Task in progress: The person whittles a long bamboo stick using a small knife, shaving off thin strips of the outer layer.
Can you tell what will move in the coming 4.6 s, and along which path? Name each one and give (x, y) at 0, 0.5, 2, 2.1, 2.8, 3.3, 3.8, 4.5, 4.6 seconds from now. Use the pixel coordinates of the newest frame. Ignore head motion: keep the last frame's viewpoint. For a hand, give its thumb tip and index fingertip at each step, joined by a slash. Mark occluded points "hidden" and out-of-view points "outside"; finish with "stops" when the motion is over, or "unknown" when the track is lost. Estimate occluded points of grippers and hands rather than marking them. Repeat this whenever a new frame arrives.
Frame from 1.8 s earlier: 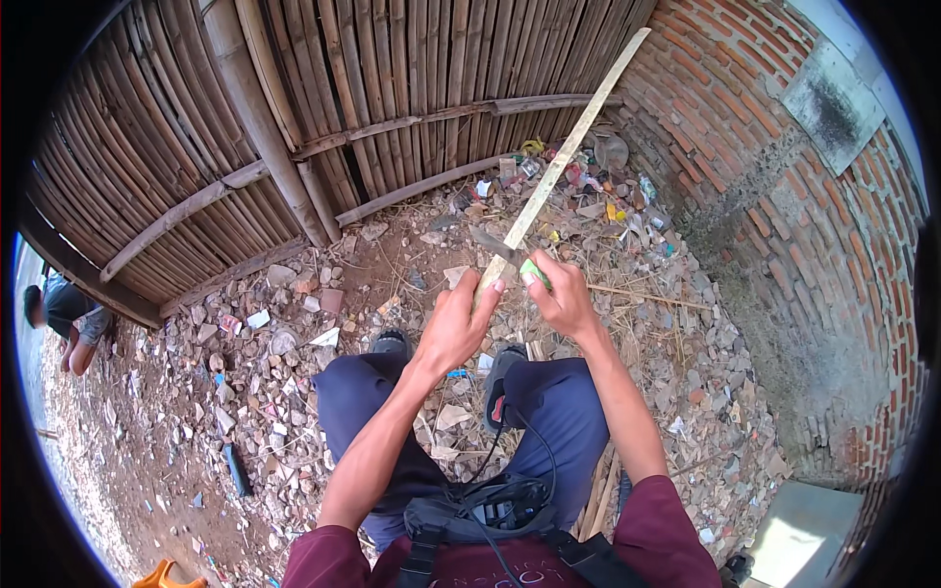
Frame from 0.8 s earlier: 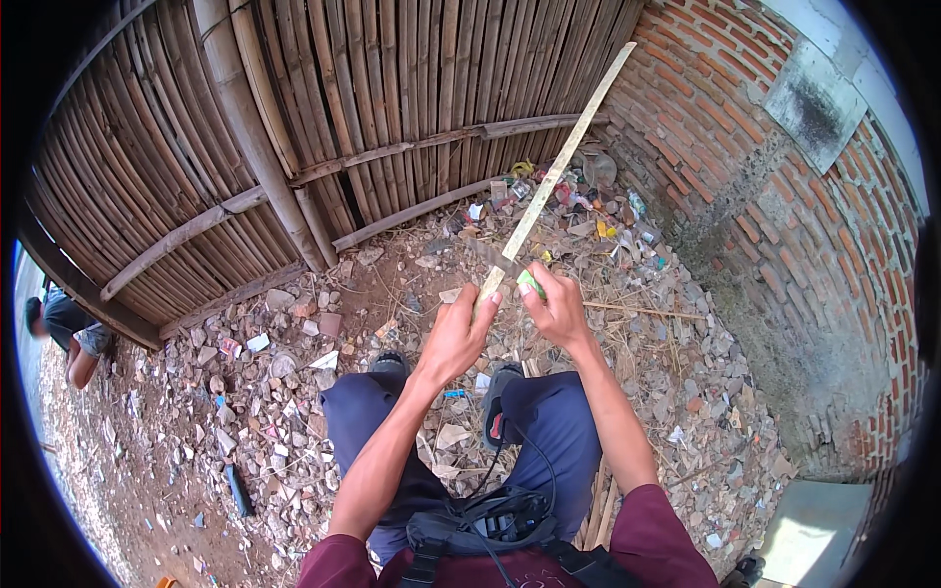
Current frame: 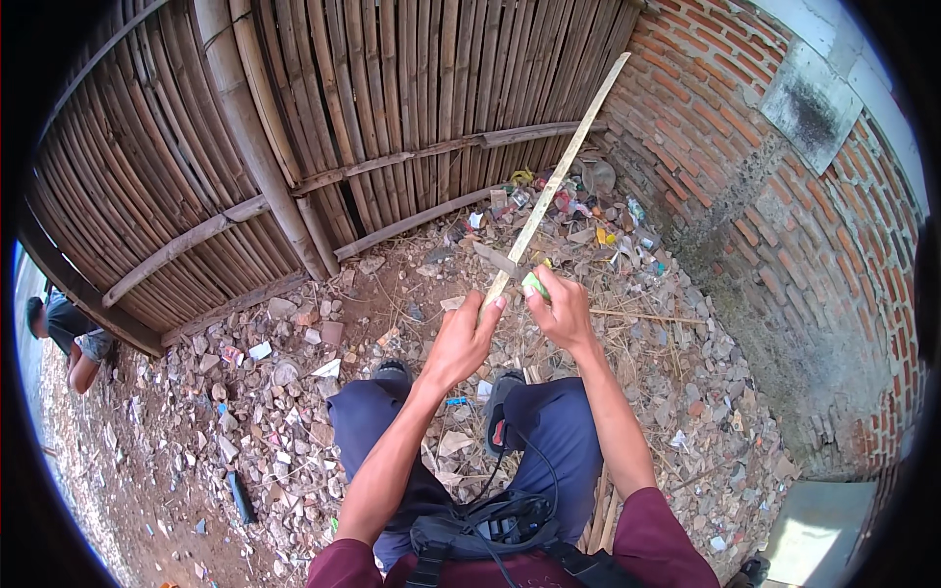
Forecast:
long pale bamboo strip: (523, 240) (526, 241) (537, 256) (540, 256) (537, 263) (543, 271) (542, 275) (518, 291) (514, 287)
small green-handled knife: (523, 276) (534, 266) (564, 259) (567, 259) (562, 258) (555, 262) (567, 256) (619, 239) (616, 237)
left hand: (501, 300)/(484, 316) (503, 299)/(486, 318) (495, 325)/(475, 342) (497, 325)/(477, 342) (507, 326)/(488, 337) (516, 328)/(500, 347) (518, 331)/(505, 354) (494, 357)/(482, 377) (494, 350)/(481, 366)
right hand: (529, 288)/(535, 285) (538, 280)/(547, 279) (568, 272)/(574, 273) (571, 271)/(576, 273) (562, 268)/(566, 263) (569, 270)/(565, 260) (578, 263)/(578, 254) (602, 247)/(604, 254) (593, 241)/(594, 251)

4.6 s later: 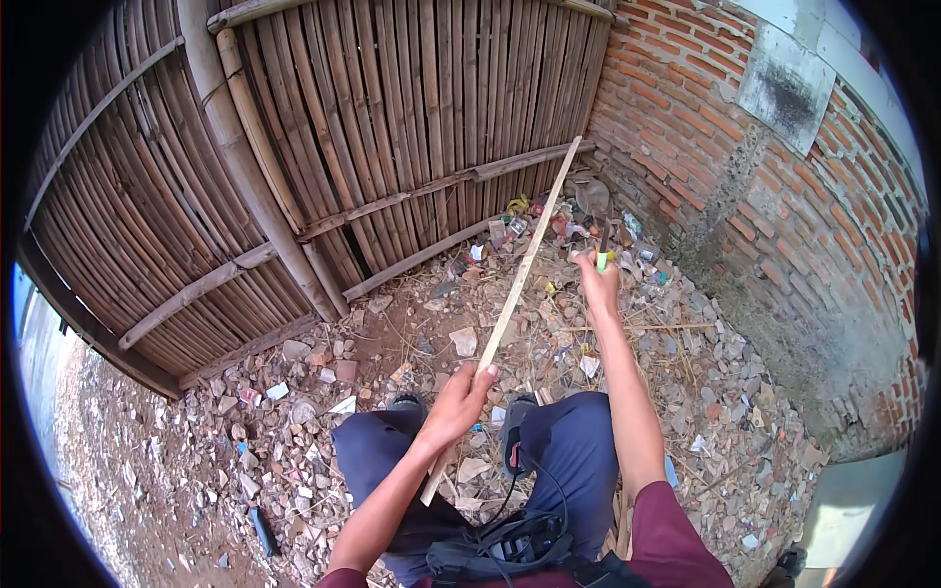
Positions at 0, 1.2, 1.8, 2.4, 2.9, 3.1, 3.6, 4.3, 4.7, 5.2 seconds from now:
long pale bamboo strip: (507, 310) (480, 301) (503, 309) (491, 314) (486, 313) (489, 311) (491, 303) (511, 325) (508, 317) (519, 299)
small green-handled knife: (603, 251) (529, 293) (527, 300) (518, 308) (510, 312) (512, 311) (515, 302) (563, 253) (565, 266) (564, 268)
left hand: (493, 371)/(484, 388) (485, 339)/(474, 340) (498, 351)/(494, 368) (500, 348)/(494, 357) (498, 346)/(491, 358) (497, 346)/(489, 357) (498, 347)/(488, 357) (511, 365)/(499, 374) (500, 355)/(494, 379) (498, 346)/(523, 360)
right hand: (582, 259)/(584, 268) (512, 305)/(517, 307) (535, 300)/(534, 295) (517, 309)/(516, 303) (518, 312)/(516, 308) (519, 308)/(516, 306) (526, 296)/(523, 295) (567, 270)/(562, 253) (546, 272)/(551, 277) (529, 277)/(520, 277)

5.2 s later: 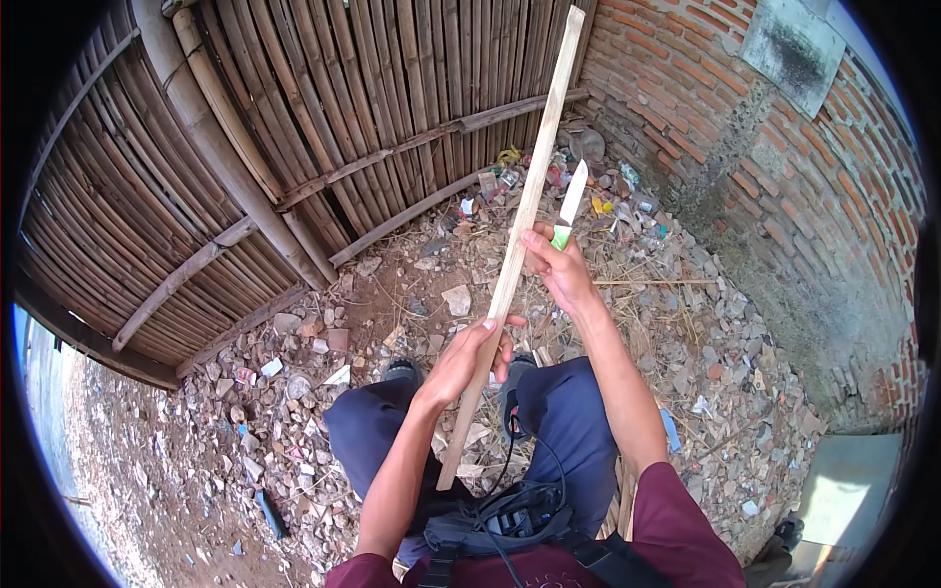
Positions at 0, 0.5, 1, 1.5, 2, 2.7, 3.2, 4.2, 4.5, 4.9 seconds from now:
long pale bamboo strip: (513, 260) (499, 238) (483, 234) (486, 234) (489, 235) (486, 235) (485, 229) (495, 243) stops
small green-handled knife: (563, 225) (518, 236) (508, 271) (496, 276) (502, 276) (500, 271) (505, 254) (519, 268) (515, 275) (511, 287)
left hand: (491, 314)/(519, 327) (480, 293)/(489, 302) (459, 297)/(462, 307) (461, 301)/(470, 320) (465, 303)/(470, 316) (463, 301)/(471, 312) (463, 298)/(473, 313) (475, 308)/(466, 308) stops
right hand: (524, 235)/(514, 236) (519, 249)/(510, 247) (507, 284)/(520, 277) (495, 287)/(509, 281) (502, 288)/(512, 279) (501, 281)/(514, 273) (506, 264)/(519, 258) (522, 281)/(531, 275) (517, 288)/(528, 280) (512, 299)/(522, 288)

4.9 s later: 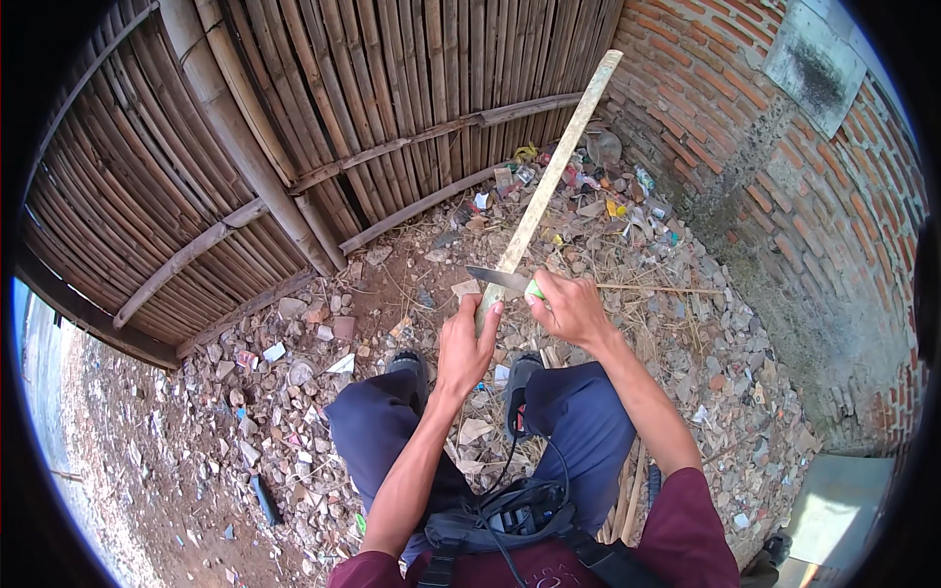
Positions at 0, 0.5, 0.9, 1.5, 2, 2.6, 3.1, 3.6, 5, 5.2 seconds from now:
long pale bamboo strip: (522, 237) (518, 236) (518, 233) (521, 238) (533, 241) (491, 255) (489, 254) (496, 252) (518, 251) (516, 253)
small green-handled knife: (529, 285) (524, 284) (527, 273) (598, 233) (578, 222) (561, 237) (504, 286) (503, 296) (530, 291) (526, 291)
left hand: (496, 306)/(484, 306) (495, 304)/(483, 304) (493, 301)/(484, 303) (489, 310)/(482, 317) (496, 309)/(488, 324) (484, 306)/(480, 310) (474, 308)/(464, 313) (478, 309)/(469, 313) (490, 317)/(479, 319) (486, 315)/(479, 312)
right hand: (530, 298)/(540, 287) (526, 296)/(537, 286) (526, 285)/(542, 279) (599, 243)/(592, 247) (533, 248)/(556, 242) (545, 257)/(550, 260) (505, 299)/(516, 292) (505, 307)/(516, 298) (529, 302)/(541, 295) (526, 304)/(537, 298)

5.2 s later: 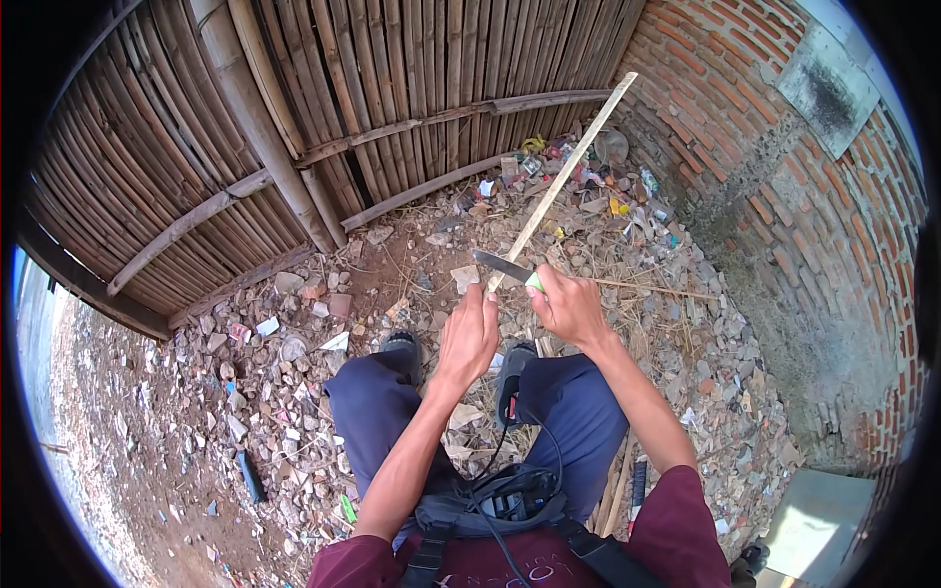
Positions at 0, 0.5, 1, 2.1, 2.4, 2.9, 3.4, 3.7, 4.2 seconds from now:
long pale bamboo strip: (523, 238) (524, 244) (526, 240) (532, 243) (527, 242) (532, 238) (536, 235) (545, 238) (543, 238)
small green-handled knife: (531, 276) (521, 285) (522, 281) (563, 251) (537, 276) (535, 276) (561, 246) (680, 171) (611, 217)
left hand: (490, 297)/(483, 294) (495, 299)/(484, 288) (496, 298)/(486, 291) (498, 302)/(487, 299) (495, 299)/(491, 300) (495, 295)/(498, 308) (499, 298)/(495, 309) (503, 305)/(497, 307) (503, 312)/(486, 299)
right hand: (530, 289)/(541, 283) (522, 297)/(533, 288) (524, 292)/(535, 283) (573, 259)/(578, 258) (536, 288)/(547, 284) (533, 288)/(546, 281) (560, 257)/(574, 255) (675, 179)/(671, 183) (566, 228)/(586, 230)

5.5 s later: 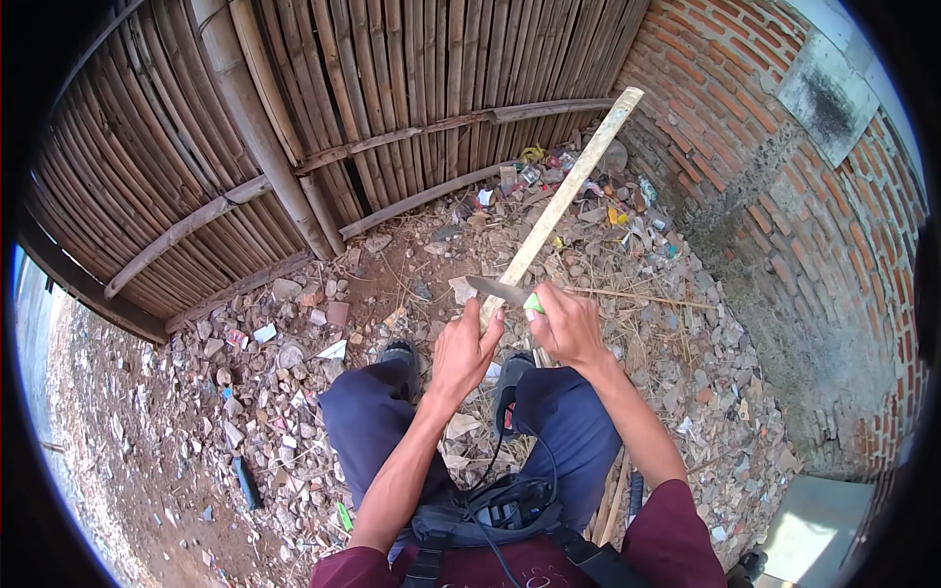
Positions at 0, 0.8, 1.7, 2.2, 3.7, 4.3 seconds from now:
long pale bamboo strip: (526, 256) (531, 255) (534, 258) (538, 258) (597, 237) (506, 307)
small green-handled knife: (528, 298) (529, 297) (576, 268) (551, 286) (683, 321) (692, 366)
left hand: (501, 314)/(478, 321) (503, 311)/(488, 316) (504, 318)/(486, 326) (499, 315)/(487, 337) (602, 258)/(568, 248) (528, 326)/(498, 330)
right hand: (530, 311)/(541, 302) (531, 307)/(545, 301) (583, 276)/(588, 275) (552, 296)/(564, 292) (676, 324)/(662, 330) (696, 369)/(676, 375)

